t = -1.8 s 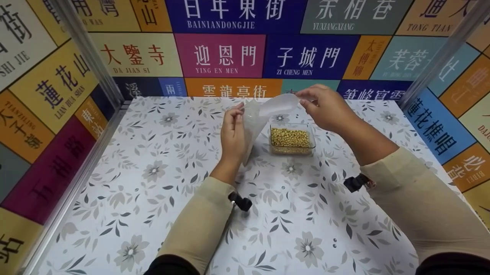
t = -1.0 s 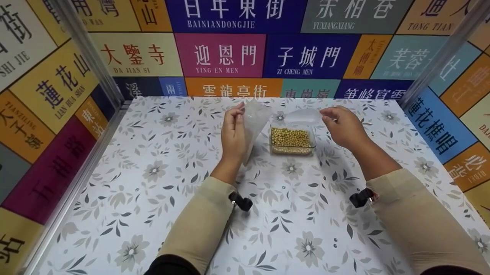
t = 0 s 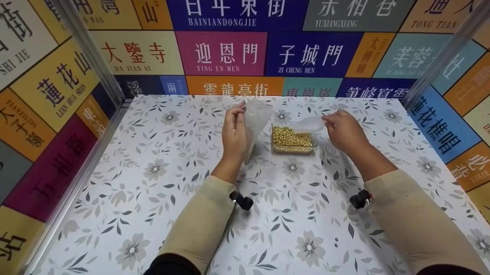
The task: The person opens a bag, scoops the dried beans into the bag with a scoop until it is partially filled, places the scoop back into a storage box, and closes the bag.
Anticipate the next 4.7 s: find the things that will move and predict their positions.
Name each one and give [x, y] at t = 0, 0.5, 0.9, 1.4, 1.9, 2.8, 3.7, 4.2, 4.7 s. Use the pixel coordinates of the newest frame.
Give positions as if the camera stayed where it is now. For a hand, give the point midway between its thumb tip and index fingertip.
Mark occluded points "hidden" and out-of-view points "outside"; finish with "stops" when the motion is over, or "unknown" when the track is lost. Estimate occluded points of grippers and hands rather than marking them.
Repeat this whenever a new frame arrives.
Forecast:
translucent plastic scoop: [308, 125] [303, 129] [301, 130] [299, 132] [296, 132] [296, 130] [303, 122] [304, 105] [280, 99]
right hand: [328, 118] [319, 121] [317, 124] [315, 127] [309, 129] [317, 127] [327, 120] [329, 103] [305, 89]

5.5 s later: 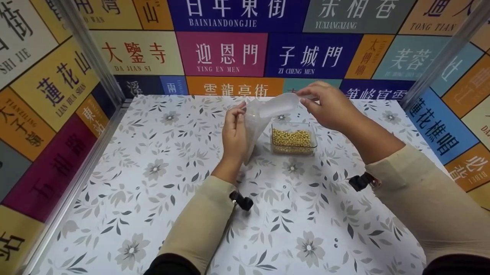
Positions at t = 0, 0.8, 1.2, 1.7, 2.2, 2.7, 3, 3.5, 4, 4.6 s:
translucent plastic scoop: [279, 105] [307, 113] [311, 125] [307, 131] [302, 136] [299, 137] [296, 138] [295, 138] [297, 137] [299, 135]
right hand: [303, 95] [328, 106] [330, 117] [326, 123] [318, 128] [315, 131] [311, 133] [310, 133] [312, 132] [321, 131]

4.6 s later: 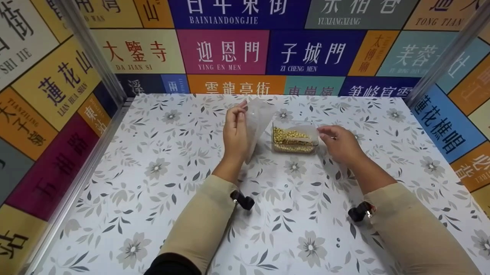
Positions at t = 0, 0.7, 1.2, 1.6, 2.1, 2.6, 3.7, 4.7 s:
translucent plastic scoop: [301, 134] [303, 122] [303, 100] [285, 99] [280, 98] [293, 96] [308, 116] [302, 125]
right hand: [324, 129] [326, 119] [327, 98] [310, 89] [305, 86] [317, 88] [329, 111] [323, 118]

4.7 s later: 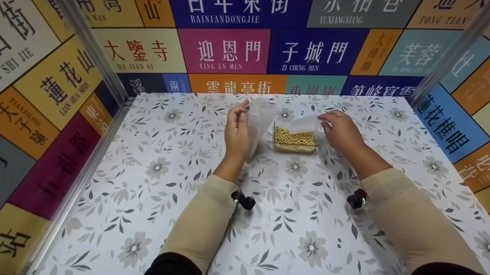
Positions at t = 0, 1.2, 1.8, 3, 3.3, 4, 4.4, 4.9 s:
translucent plastic scoop: [304, 125] [296, 135] [294, 135] [300, 126] [304, 115] [285, 98] [282, 98] [288, 99]
right hand: [325, 117] [312, 129] [311, 130] [324, 122] [327, 110] [309, 88] [307, 87] [312, 89]

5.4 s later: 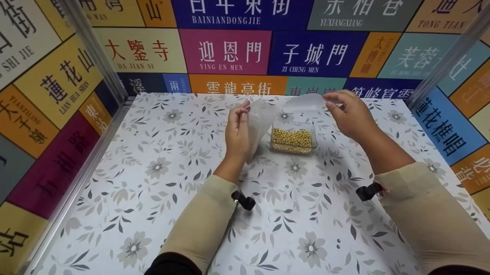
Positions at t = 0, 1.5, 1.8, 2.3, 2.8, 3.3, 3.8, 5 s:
translucent plastic scoop: [305, 103] [301, 134] [298, 135] [296, 136] [293, 137] [294, 136] [294, 137] [300, 129]
right hand: [328, 96] [320, 127] [318, 128] [312, 131] [309, 131] [311, 131] [312, 132] [324, 126]

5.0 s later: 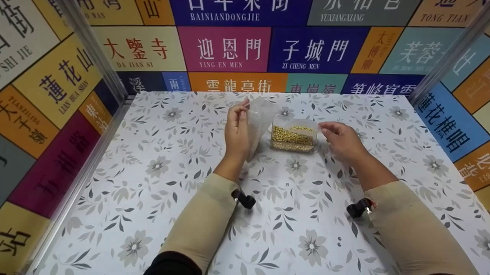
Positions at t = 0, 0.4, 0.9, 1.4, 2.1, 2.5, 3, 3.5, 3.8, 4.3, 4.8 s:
translucent plastic scoop: [301, 127] [304, 107] [291, 97] [289, 95] [306, 98] [306, 110] [302, 121] [300, 124] [299, 126] [296, 132] [293, 133]
right hand: [325, 123] [327, 103] [315, 86] [314, 85] [329, 92] [329, 104] [325, 114] [321, 116] [318, 118] [314, 126] [311, 128]

